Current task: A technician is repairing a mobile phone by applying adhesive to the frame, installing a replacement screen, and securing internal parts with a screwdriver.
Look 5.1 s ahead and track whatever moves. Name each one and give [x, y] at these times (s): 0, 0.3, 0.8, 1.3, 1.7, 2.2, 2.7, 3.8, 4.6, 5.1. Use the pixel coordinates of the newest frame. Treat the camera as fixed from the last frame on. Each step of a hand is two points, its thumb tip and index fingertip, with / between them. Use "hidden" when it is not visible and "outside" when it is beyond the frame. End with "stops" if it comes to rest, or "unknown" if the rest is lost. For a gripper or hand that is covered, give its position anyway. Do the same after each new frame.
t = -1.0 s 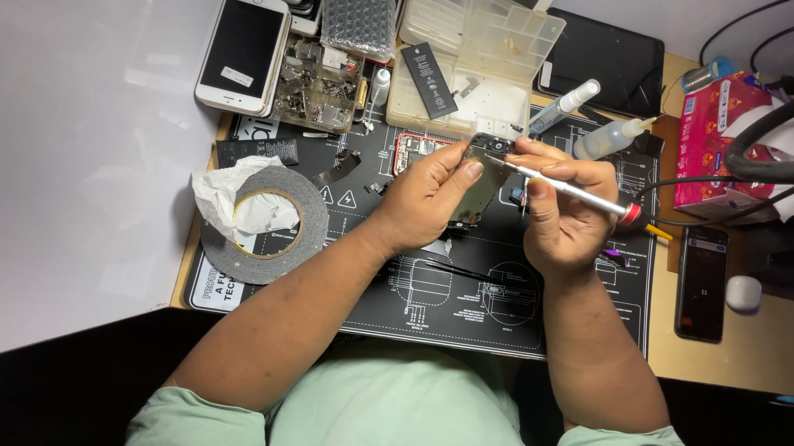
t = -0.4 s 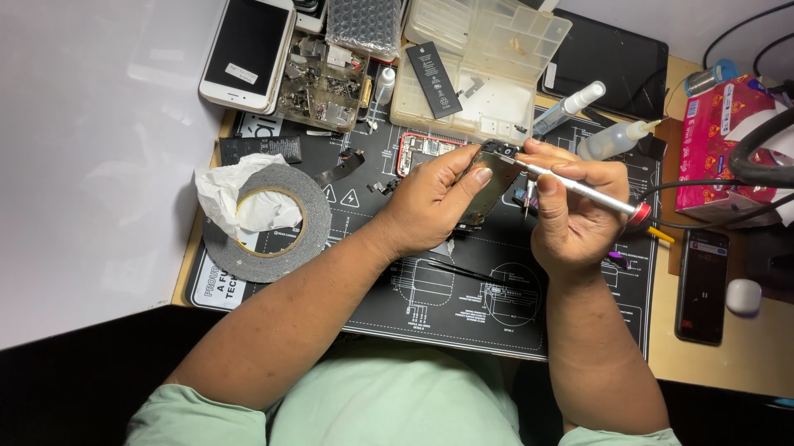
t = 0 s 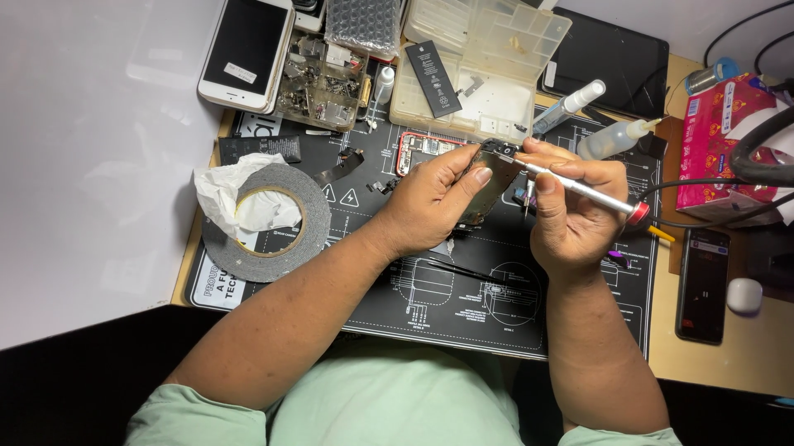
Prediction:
phone screen assembly with metal backplate: [488, 187] [488, 187] [482, 186] [485, 193] [462, 157] [459, 141] [462, 144] [385, 98] [392, 108] [479, 154]
silver screwdriver with red cap: [578, 188] [579, 188] [561, 200] [562, 197] [545, 174] [524, 174] [537, 182] [510, 199] [463, 244] [517, 211]
left hand: [478, 172]/[500, 155] [480, 172]/[500, 155] [485, 178]/[499, 152] [484, 186]/[495, 165] [460, 158]/[475, 119] [453, 150]/[477, 112] [456, 158]/[479, 121] [354, 84]/[367, 74] [384, 99]/[382, 70] [469, 160]/[464, 102]
right hand: [541, 175]/[557, 176] [541, 176]/[556, 176] [519, 180]/[537, 180] [514, 178]/[550, 172] [555, 180]/[566, 177] [542, 187]/[533, 192] [531, 185]/[542, 178] [510, 205]/[494, 202] [459, 254]/[474, 256] [523, 219]/[515, 216]

